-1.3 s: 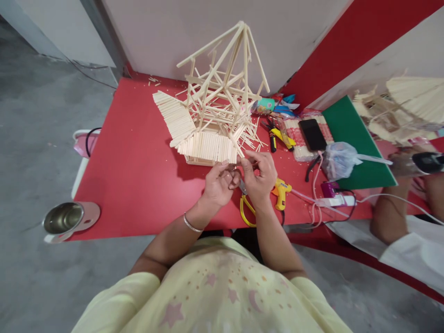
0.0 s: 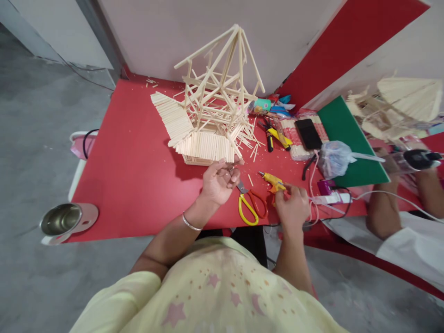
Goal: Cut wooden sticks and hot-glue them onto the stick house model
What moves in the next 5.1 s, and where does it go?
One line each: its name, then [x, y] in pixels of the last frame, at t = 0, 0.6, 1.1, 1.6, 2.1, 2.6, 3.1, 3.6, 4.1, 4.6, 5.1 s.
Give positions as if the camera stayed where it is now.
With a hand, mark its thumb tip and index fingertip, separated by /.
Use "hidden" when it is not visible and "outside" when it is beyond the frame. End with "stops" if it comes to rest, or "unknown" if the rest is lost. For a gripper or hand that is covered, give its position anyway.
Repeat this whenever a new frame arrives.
yellow hot glue gun: [276, 183] [278, 185] [297, 176] [285, 153] [271, 149] [269, 150] [269, 150] [271, 152] [266, 153] [271, 154] [270, 149]
left hand: [226, 160]/[231, 167] [227, 159]/[235, 163] [234, 163]/[236, 163] [246, 161]/[238, 165] stops
right hand: [281, 189]/[285, 185] [276, 197]/[280, 194] [282, 188]/[290, 184] [266, 171]/[282, 167] [259, 164]/[270, 159] [263, 165]/[272, 164] [262, 165]/[272, 165] [258, 165]/[271, 164] [254, 165]/[266, 167] [257, 166]/[273, 168] [270, 161]/[289, 155]

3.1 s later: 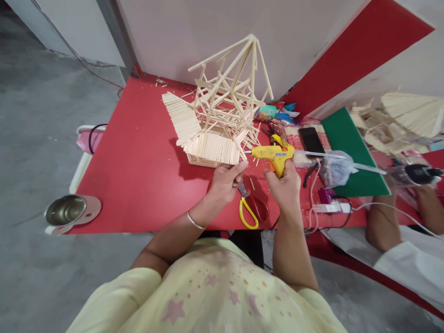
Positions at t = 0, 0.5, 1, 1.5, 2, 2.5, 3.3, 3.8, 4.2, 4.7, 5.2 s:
yellow hot glue gun: [277, 154] [278, 157] [274, 157] [280, 157] [286, 148] [270, 143] [266, 143] [269, 144] [279, 148] [284, 152] [286, 153]
right hand: [266, 170]/[276, 170] [262, 169]/[275, 169] [259, 169]/[270, 172] [261, 170]/[276, 173] [275, 166]/[294, 161] [281, 161]/[288, 133] [279, 163]/[279, 132] [281, 164]/[282, 133] [289, 166]/[295, 137] [291, 172]/[299, 148] [294, 171]/[305, 144]

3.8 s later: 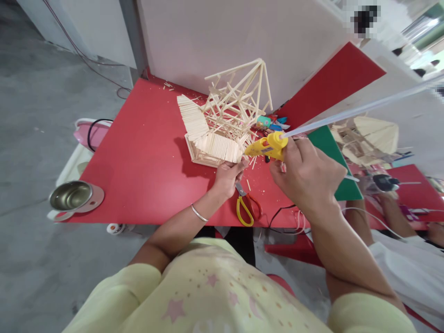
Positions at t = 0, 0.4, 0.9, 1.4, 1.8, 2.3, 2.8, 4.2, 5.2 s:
yellow hot glue gun: [271, 145] [278, 148] [282, 152] [284, 153] [284, 155] [281, 155] [280, 156] [287, 161] [284, 161]
right hand: [279, 163]/[281, 137] [286, 165]/[291, 141] [287, 170]/[294, 150] [289, 169]/[299, 147] [289, 170]/[298, 149] [287, 170]/[293, 152] [288, 172]/[294, 155] [279, 175]/[292, 173] [278, 174]/[291, 167]

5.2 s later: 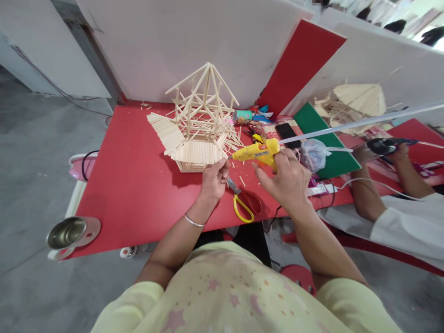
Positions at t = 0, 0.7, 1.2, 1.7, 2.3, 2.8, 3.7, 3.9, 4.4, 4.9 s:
yellow hot glue gun: [261, 152] [266, 156] [293, 192] [269, 185] stops
right hand: [258, 166]/[269, 157] [261, 169]/[274, 161] [279, 200]/[286, 202] [275, 186]/[275, 185] [229, 163]/[228, 166] [230, 159]/[226, 162] stops

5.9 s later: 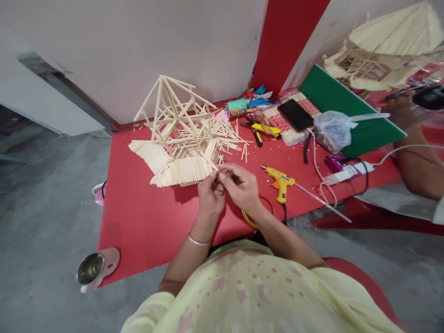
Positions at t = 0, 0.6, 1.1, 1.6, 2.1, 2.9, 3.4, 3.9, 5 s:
scissors with yellow and red handles: [246, 216] [246, 216] [246, 216] [246, 216] [244, 201] [246, 199] stops
left hand: [215, 171]/[217, 173] [214, 171]/[215, 175] [216, 180]/[220, 177] [218, 180]/[232, 176] [225, 195]/[218, 193] [209, 196]/[206, 206] [177, 185]/[165, 179] [169, 177]/[166, 173] unknown
right hand: [221, 174]/[216, 168] [221, 175]/[216, 167] [227, 174]/[223, 166] [227, 193]/[223, 193] [237, 200]/[236, 202] [244, 215]/[241, 213] [233, 213]/[230, 211] [214, 211]/[209, 210] [214, 209]/[210, 209]

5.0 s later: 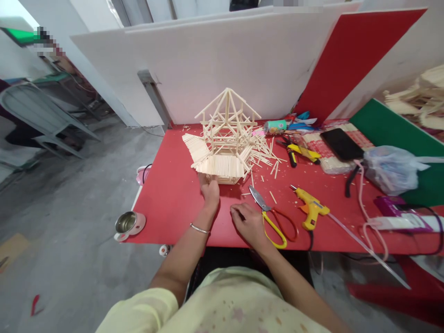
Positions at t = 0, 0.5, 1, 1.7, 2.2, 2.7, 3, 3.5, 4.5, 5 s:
right hand: [235, 209]/[230, 208] [230, 187]/[239, 173] [233, 190]/[243, 172] [226, 192]/[238, 171] [227, 192]/[235, 174] [227, 194]/[232, 176] [220, 200]/[220, 181] [225, 195]/[223, 182] [218, 198]/[213, 197] [218, 199]/[213, 196]

